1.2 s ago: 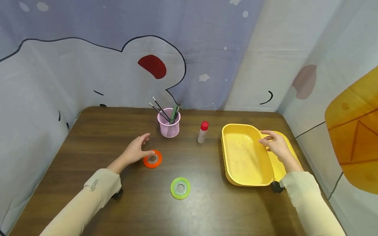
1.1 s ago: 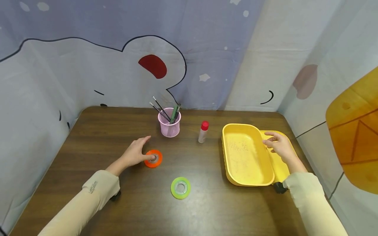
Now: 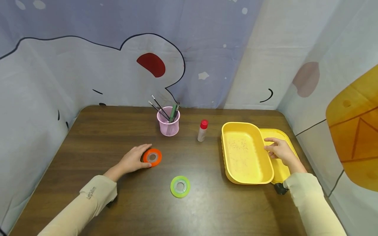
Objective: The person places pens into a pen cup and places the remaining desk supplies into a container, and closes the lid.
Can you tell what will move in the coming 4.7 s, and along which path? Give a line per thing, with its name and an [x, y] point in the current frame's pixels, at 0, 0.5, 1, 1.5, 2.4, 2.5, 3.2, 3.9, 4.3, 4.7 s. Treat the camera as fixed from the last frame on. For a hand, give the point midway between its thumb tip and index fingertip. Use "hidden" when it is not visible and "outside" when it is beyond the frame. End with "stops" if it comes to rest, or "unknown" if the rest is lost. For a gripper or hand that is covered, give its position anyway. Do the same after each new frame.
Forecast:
orange tape roll: [152, 157] [153, 157] [153, 158] [155, 157] [181, 146] [186, 148] [211, 155] [231, 150] [238, 151] [243, 156]
left hand: [150, 154] [152, 156] [153, 156] [155, 155] [180, 146] [185, 147] [210, 154] [228, 149] [235, 151] [240, 156]

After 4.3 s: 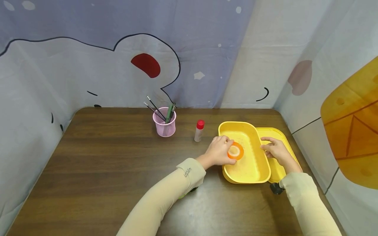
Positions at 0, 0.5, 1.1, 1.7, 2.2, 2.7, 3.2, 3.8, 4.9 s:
orange tape roll: [234, 151] [239, 155] [238, 157] [236, 159] stops
left hand: [231, 151] [237, 156] [235, 157] [235, 154] [236, 150] [219, 152] [197, 167] [179, 182] [177, 187]

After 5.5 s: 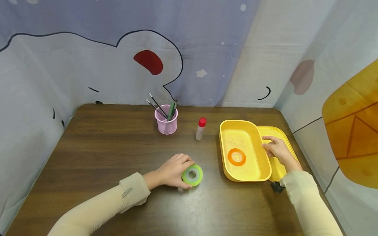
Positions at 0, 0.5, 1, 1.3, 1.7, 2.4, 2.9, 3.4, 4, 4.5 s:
green tape roll: [192, 174] [210, 168] [221, 165] [226, 160] [233, 151] [230, 142] [232, 139] [231, 138] [229, 140] [228, 140]
left hand: [191, 174] [209, 168] [220, 165] [224, 158] [230, 149] [228, 141] [230, 138] [229, 138] stops

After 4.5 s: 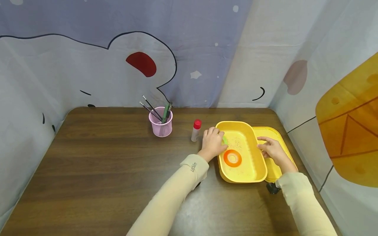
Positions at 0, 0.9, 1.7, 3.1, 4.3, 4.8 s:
glue stick with red cap: [196, 130] [196, 130] [196, 130] [195, 130] [207, 128] [225, 131]
left hand: [222, 139] [224, 141] [225, 137] [194, 128] [206, 128] [224, 132]

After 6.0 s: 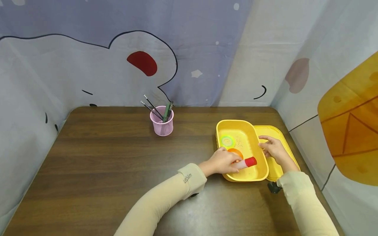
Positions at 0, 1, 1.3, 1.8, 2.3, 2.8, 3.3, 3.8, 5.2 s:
glue stick with red cap: [244, 164] [243, 173] stops
left hand: [237, 166] [233, 163] [234, 164] [235, 157] [226, 147] [219, 145] stops
right hand: [256, 140] [255, 140] [256, 140] [264, 140] [277, 146] [285, 149] [287, 153] [290, 157] [293, 148]

